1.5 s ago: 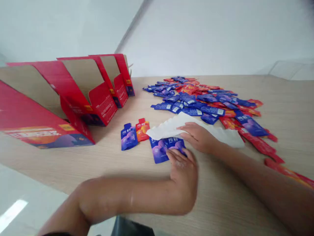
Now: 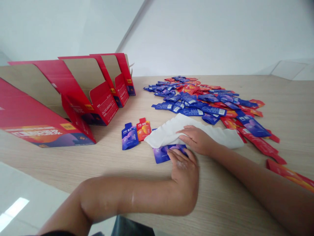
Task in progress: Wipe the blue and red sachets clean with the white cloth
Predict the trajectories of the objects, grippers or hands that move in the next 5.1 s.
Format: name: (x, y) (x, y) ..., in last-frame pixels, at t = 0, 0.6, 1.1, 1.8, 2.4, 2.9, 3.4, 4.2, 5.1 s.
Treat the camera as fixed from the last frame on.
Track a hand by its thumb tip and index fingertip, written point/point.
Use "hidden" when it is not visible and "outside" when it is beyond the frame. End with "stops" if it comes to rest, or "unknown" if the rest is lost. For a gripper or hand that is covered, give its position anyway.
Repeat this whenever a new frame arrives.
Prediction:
white cloth: (184, 127) (184, 127) (183, 130) (184, 129) (187, 125) (188, 124) (189, 122) (189, 123) (184, 127)
right hand: (180, 137)/(179, 142) (180, 138)/(179, 142) (178, 140)/(173, 142) (177, 142)/(173, 142) (180, 135)/(178, 137) (181, 134)/(179, 135) (182, 133)/(178, 131) (181, 134)/(178, 134) (180, 138)/(174, 138)

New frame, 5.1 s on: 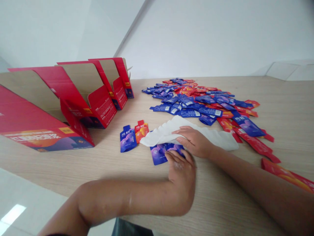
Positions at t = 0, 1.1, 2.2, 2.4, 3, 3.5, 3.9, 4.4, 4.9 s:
right hand: (177, 140)/(172, 139) (177, 138)/(174, 138) (180, 134)/(176, 132) (175, 143)/(171, 144) (179, 135)/(174, 132) (178, 136)/(177, 139) (176, 141)/(171, 138) (180, 133)/(179, 137) (176, 137)/(176, 142)

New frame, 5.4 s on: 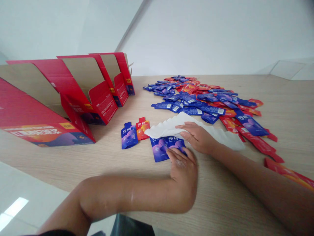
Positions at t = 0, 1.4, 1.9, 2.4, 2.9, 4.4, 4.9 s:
right hand: (181, 134)/(175, 132) (178, 137)/(173, 136) (179, 135)/(178, 139) (177, 140)/(173, 140) (179, 138)/(174, 137) (177, 140)/(173, 140) (181, 134)/(176, 132)

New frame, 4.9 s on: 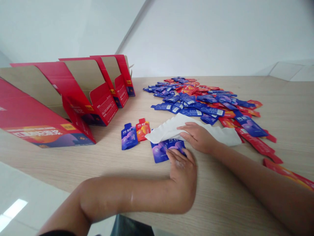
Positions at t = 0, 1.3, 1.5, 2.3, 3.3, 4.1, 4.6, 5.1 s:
white cloth: (184, 125) (183, 125) (180, 130) (182, 127) (183, 124) (180, 130) (183, 124) (185, 123)
right hand: (181, 135)/(176, 133) (181, 136)/(175, 134) (176, 142)/(172, 143) (179, 137)/(174, 136) (180, 135)/(175, 133) (177, 142)/(171, 140) (180, 136)/(174, 132) (181, 136)/(175, 131)

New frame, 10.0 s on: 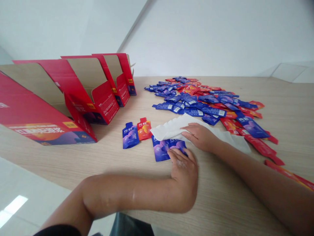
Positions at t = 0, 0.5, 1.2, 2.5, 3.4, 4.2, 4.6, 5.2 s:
white cloth: (188, 125) (188, 125) (187, 126) (189, 123) (183, 128) (185, 126) stops
right hand: (182, 134)/(179, 134) (181, 135)/(178, 135) (181, 137)/(178, 136) (184, 132)/(186, 137) (180, 136)/(184, 142) (185, 131)/(185, 137) (182, 133)/(186, 140) (183, 134)/(182, 139)

